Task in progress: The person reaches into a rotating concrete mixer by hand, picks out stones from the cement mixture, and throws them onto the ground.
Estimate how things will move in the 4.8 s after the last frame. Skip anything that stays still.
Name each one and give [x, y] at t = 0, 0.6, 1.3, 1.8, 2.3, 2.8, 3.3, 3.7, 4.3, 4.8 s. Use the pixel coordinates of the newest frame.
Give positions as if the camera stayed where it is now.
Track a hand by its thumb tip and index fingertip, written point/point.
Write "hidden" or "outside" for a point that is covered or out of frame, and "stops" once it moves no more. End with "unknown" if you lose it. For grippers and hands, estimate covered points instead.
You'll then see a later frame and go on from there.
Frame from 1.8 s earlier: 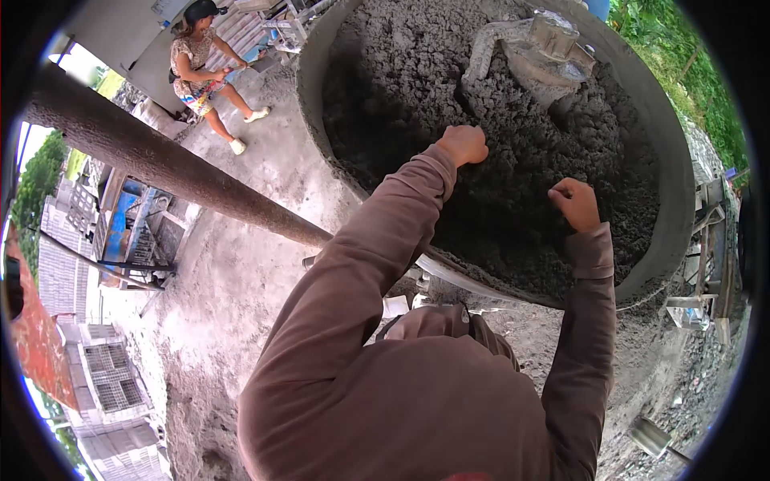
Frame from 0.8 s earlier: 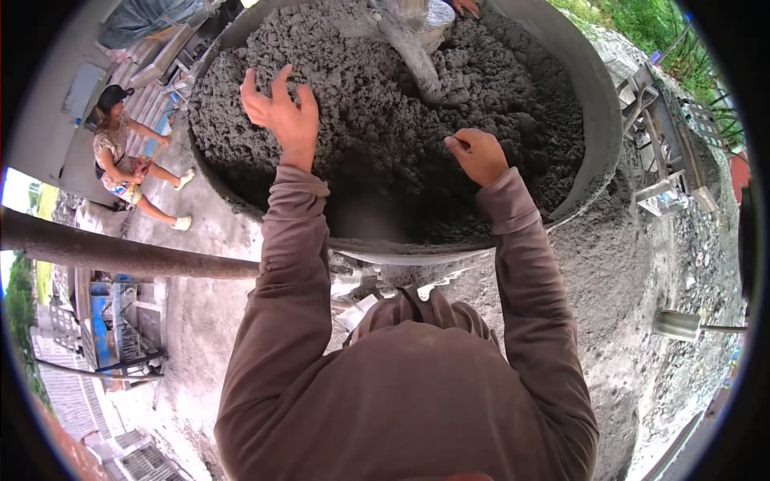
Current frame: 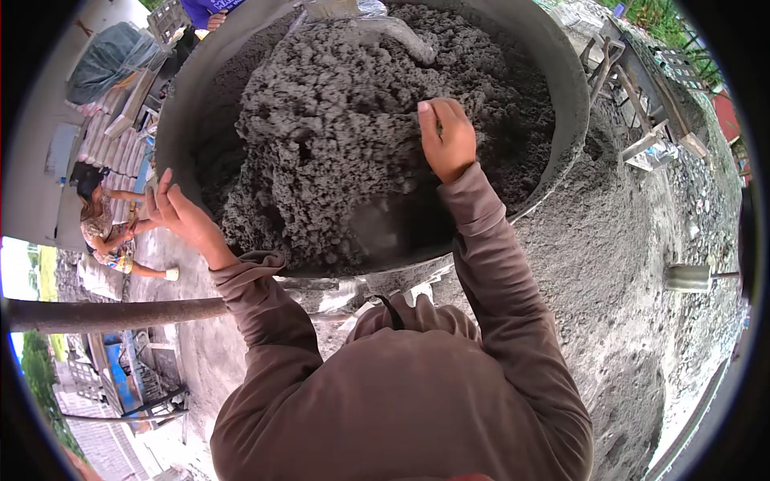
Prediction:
small cement-coated stone: hidden hidden hidden hidden hidden hidden hidden hidden [264, 151] [330, 162]
left hand: [171, 186]/[170, 169] [200, 142]/[197, 131] [314, 165]/[317, 155] [322, 176]/[327, 172] [318, 181]/[321, 179] [318, 181]/[321, 177] [311, 177]/[311, 151] [311, 172]/[305, 146] [262, 153]/[257, 144] [321, 186]/[316, 188]
right hand: [424, 102]/[426, 105] [479, 88]/[478, 83] [426, 123]/[434, 127] [455, 138]/[463, 136] [421, 171]/[428, 168] [420, 168]/[427, 165] [415, 181]/[402, 141] [408, 178]/[393, 132] [323, 234]/[321, 214] [321, 174]/[320, 157]

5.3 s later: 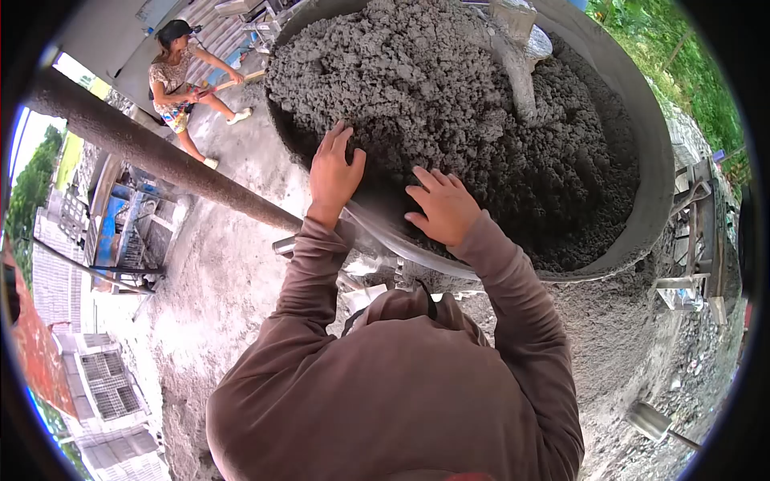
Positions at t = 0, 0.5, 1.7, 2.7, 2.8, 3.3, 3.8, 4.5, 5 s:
left hand: [355, 144]/[347, 121] [444, 251]/[461, 216] [392, 174]/[397, 152] [393, 180]/[394, 169] [393, 180]/[394, 170] [390, 178]/[395, 168] [394, 176]/[396, 166] [396, 145]/[402, 142] [379, 131]/[386, 120]
right hand: [415, 215]/[413, 184] [527, 250]/[539, 238] [452, 210]/[460, 215] [449, 216]/[456, 229] [449, 216]/[457, 231] [453, 212]/[461, 231] [450, 214]/[458, 231] [450, 208]/[454, 221] [467, 192]/[469, 189]

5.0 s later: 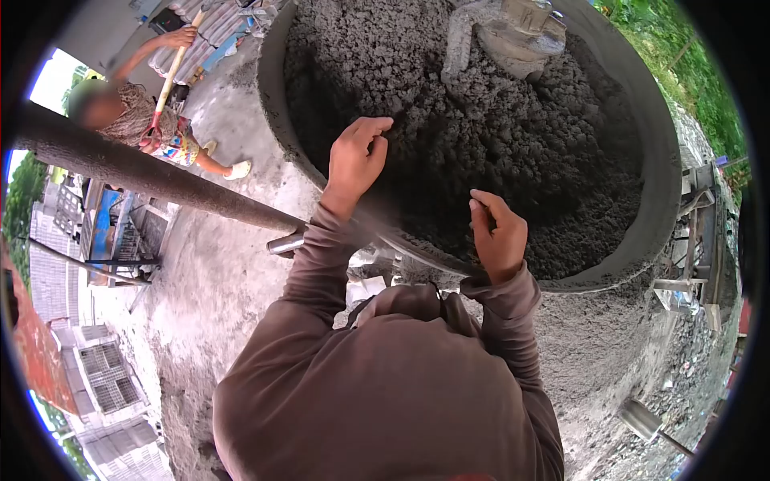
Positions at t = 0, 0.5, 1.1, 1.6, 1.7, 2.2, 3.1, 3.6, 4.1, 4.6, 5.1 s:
small cement-coated stone: [488, 216] [472, 223] [481, 224] [528, 249] [519, 243] [544, 273] [535, 234] [530, 231] [525, 235] [524, 236] [540, 223]
left hand: [379, 131]/[387, 120] [336, 132]/[338, 112] [308, 155]/[306, 129] [407, 179]/[407, 130] [454, 228]/[459, 176] [472, 273]/[473, 241] [374, 147]/[371, 133] [373, 144]/[371, 133] [374, 142]/[375, 137] [386, 132]/[389, 132] [376, 111]/[381, 106]
right hand: [472, 201]/[474, 197] [460, 211]/[461, 205] [464, 215]/[480, 192] [499, 228]/[530, 192] [499, 230]/[528, 195] [536, 258]/[542, 247] [523, 224]/[528, 219] [519, 225]/[525, 217] [514, 230]/[523, 224] [511, 231]/[519, 223] [526, 213]/[532, 207]

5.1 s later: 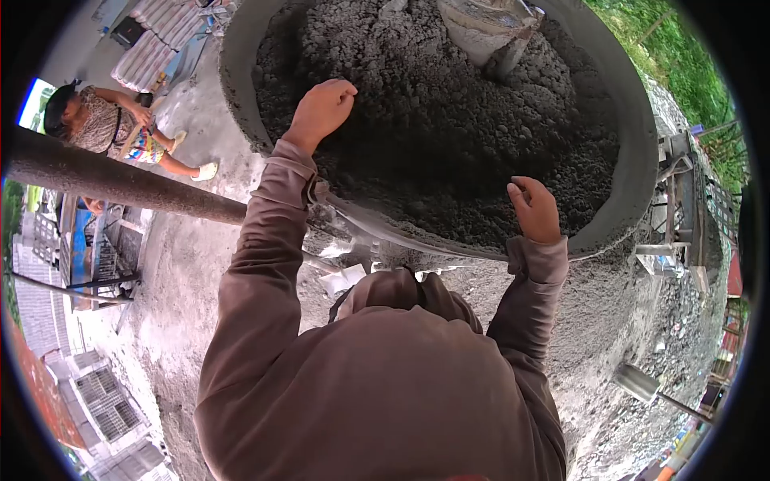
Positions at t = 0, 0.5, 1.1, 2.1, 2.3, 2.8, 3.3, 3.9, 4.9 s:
small cement-coated stone: [525, 192] [510, 140] [484, 147] [522, 141] [537, 144] [576, 151] [565, 139] [523, 152] [495, 181]
left hand: [348, 91]/[353, 86] [344, 89]/[347, 82] [277, 62]/[284, 59] [244, 76]/[264, 63] [249, 68]/[272, 54] outside [387, 45]/[394, 42] [407, 72]/[412, 70] [410, 144]/[412, 142]
right hand: [510, 183]/[515, 178] [495, 137]/[497, 129] [470, 138]/[469, 133] [506, 137]/[514, 119] [521, 137]/[529, 120] [562, 135]/[579, 125] [544, 127]/[564, 118] [513, 146]/[523, 133] [493, 189]/[492, 175]

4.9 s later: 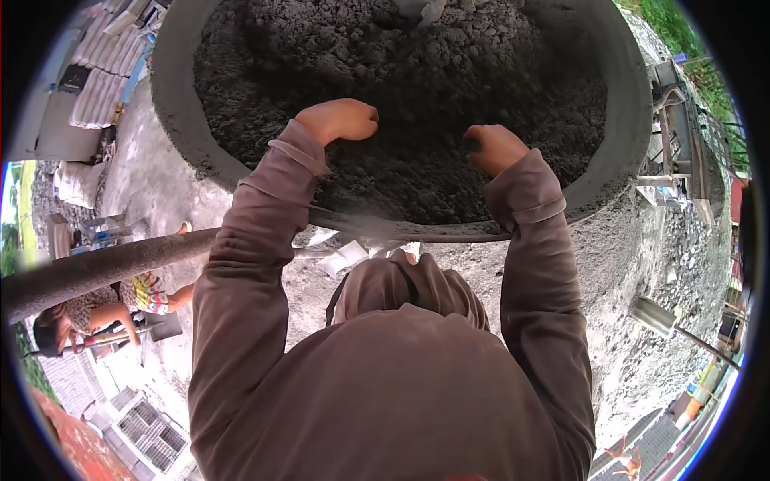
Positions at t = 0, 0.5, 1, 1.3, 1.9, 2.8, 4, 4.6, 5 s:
small cement-coated stone: [473, 143] [470, 146] [471, 150] [468, 151] [466, 153] [480, 102] [548, 108] [522, 94] [508, 92]
left hand: [366, 121]/[370, 116] [364, 119]/[365, 117] [360, 119]/[359, 118] [310, 93]/[307, 94] [311, 92]/[308, 93] [181, 57]/[195, 44] outside/[304, 2] [357, 58]/[366, 47] [410, 145]/[428, 129]
right hand: [472, 154]/[468, 136] [462, 155]/[468, 138] [462, 158]/[472, 141] [463, 158]/[472, 141] [459, 160]/[466, 143] [461, 98]/[474, 80] [529, 94]/[549, 84] [507, 89]/[520, 75] [493, 93]/[508, 77]

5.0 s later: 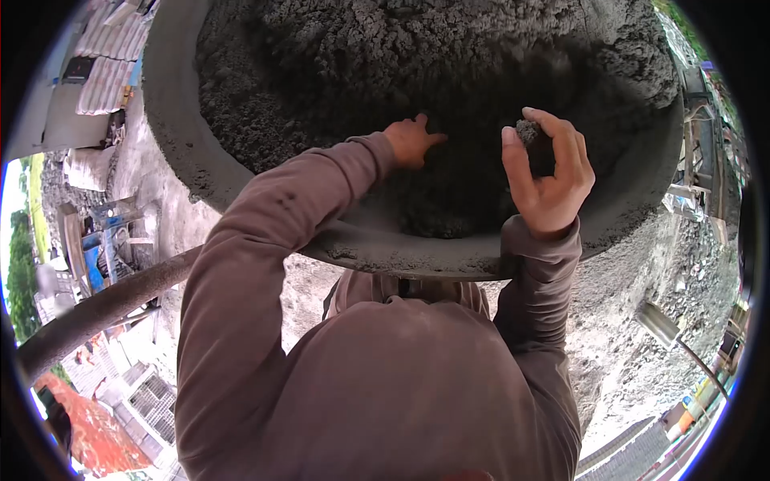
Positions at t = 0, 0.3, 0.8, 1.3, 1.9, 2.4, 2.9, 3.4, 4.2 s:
small cement-coated stone: [527, 131] [514, 131] [490, 137] [473, 142] hidden hidden hidden [415, 186] [505, 373]
large gray stone: hidden hidden hidden hidden [341, 216] [327, 213] [292, 219] [374, 304] [475, 393]
left hand: [417, 155]/[438, 135] [439, 152]/[440, 129] [431, 167]/[424, 154] [419, 191]/[418, 187] [360, 182]/[362, 203] [330, 190]/[339, 194] [277, 208]/[311, 218] [325, 237]/[337, 243] [283, 464]/[346, 385]
right hand: [509, 130]/[530, 112] [503, 132]/[521, 115] [485, 142]/[502, 122] [468, 148]/[482, 127] [438, 217]/[442, 206] [417, 216]/[407, 209] [423, 206]/[412, 191] [389, 206]/[390, 196] [471, 388]/[473, 380]

